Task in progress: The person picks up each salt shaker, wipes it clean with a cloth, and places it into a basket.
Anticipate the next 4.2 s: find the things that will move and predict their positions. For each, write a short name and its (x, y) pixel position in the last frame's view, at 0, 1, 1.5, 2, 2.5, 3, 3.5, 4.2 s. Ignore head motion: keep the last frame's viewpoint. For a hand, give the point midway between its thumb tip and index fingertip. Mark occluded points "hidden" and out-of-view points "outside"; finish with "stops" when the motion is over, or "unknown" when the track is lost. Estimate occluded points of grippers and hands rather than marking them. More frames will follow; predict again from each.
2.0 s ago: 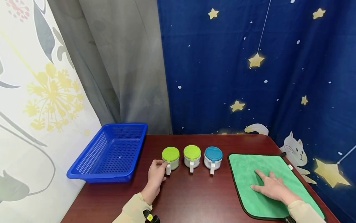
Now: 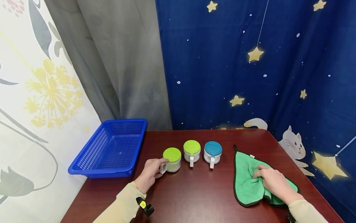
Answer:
green-lidded salt shaker: (172, 160) (170, 155) (173, 152) (179, 154) (182, 156) (178, 153) stops
green cleaning cloth: (255, 180) (250, 176) (243, 166) (215, 163) (197, 163) (189, 162) (185, 162) (184, 168)
left hand: (164, 162) (161, 158) (163, 156) (169, 159) (174, 162) (173, 161) (170, 157) (166, 160)
right hand: (256, 178) (252, 167) (243, 156) (217, 151) (194, 148) (181, 161) (177, 166) (184, 166)

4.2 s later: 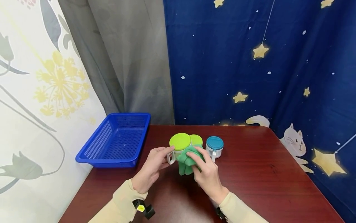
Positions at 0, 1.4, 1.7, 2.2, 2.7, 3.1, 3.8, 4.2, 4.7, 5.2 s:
green-lidded salt shaker: (180, 145) (179, 149) (179, 148) (179, 148) (178, 146) (179, 147) (179, 151) (182, 152) stops
green cleaning cloth: (188, 159) (190, 154) (190, 154) (192, 155) (190, 157) (190, 159) (193, 157) (196, 157) stops
right hand: (187, 159) (187, 150) (188, 152) (190, 154) (189, 157) (189, 154) (191, 148) (192, 149) (191, 151) (193, 152)

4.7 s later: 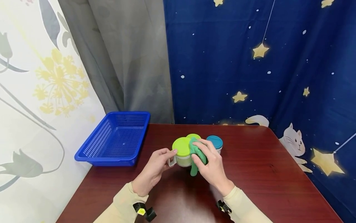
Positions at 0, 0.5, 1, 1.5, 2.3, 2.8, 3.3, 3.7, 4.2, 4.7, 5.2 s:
green-lidded salt shaker: (182, 151) (183, 152) (182, 152) (180, 150) (183, 155) (183, 155) (184, 158) (188, 166) (189, 165) (189, 168) (194, 178)
green cleaning cloth: (197, 155) (197, 155) (196, 159) (193, 166) (196, 157) (195, 170) (199, 166) (201, 157) (202, 164) (203, 170) (193, 156)
left hand: (170, 156) (169, 154) (168, 152) (165, 150) (168, 154) (167, 154) (169, 157) (173, 163) (173, 162) (174, 164) (178, 170)
right hand: (190, 150) (192, 152) (192, 150) (192, 152) (192, 147) (193, 151) (197, 151) (199, 146) (196, 152) (196, 155) (194, 152)

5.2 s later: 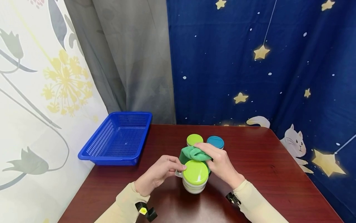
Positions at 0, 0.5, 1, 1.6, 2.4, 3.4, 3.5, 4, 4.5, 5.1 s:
green-lidded salt shaker: (195, 177) (196, 173) (190, 163) (187, 152) (187, 154) (184, 151) (185, 151) (189, 153) stops
green cleaning cloth: (195, 155) (198, 161) (202, 177) (202, 164) (202, 166) (195, 153) (195, 153) (201, 152) (200, 153) (194, 152)
left hand: (180, 169) (181, 166) (174, 157) (175, 154) (178, 156) (176, 158) (176, 159) stops
right hand: (196, 151) (192, 157) (198, 155) (200, 151) (200, 152) (184, 159) (184, 158) (193, 148) (190, 148) (183, 156)

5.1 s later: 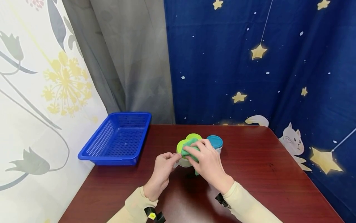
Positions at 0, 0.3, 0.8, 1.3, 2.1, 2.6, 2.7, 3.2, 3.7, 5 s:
green-lidded salt shaker: (185, 152) (186, 154) (188, 155) (186, 153) (188, 157) (189, 157) (189, 157) (188, 158) (186, 160) (173, 136)
green cleaning cloth: (192, 151) (195, 153) (199, 158) (192, 149) (188, 147) (200, 167) (199, 167) (196, 170) (188, 144) (193, 156)
left hand: (176, 159) (177, 160) (177, 160) (178, 158) (180, 160) (178, 160) (178, 160) (179, 162) (177, 160) (162, 139)
right hand: (181, 155) (184, 151) (190, 143) (185, 146) (183, 148) (189, 143) (188, 143) (182, 147) (177, 152) (190, 143)

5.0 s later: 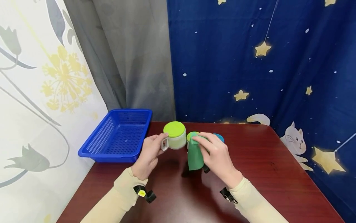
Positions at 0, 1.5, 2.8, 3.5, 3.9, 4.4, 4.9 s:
green-lidded salt shaker: (175, 135) (123, 115) hidden (123, 125) stops
green cleaning cloth: (196, 155) (235, 152) (236, 156) (239, 162) (239, 164) (231, 165) (233, 166)
left hand: (163, 137) (108, 113) unknown
right hand: (193, 142) (236, 138) (236, 142) (238, 146) (235, 150) (225, 158) (228, 160)

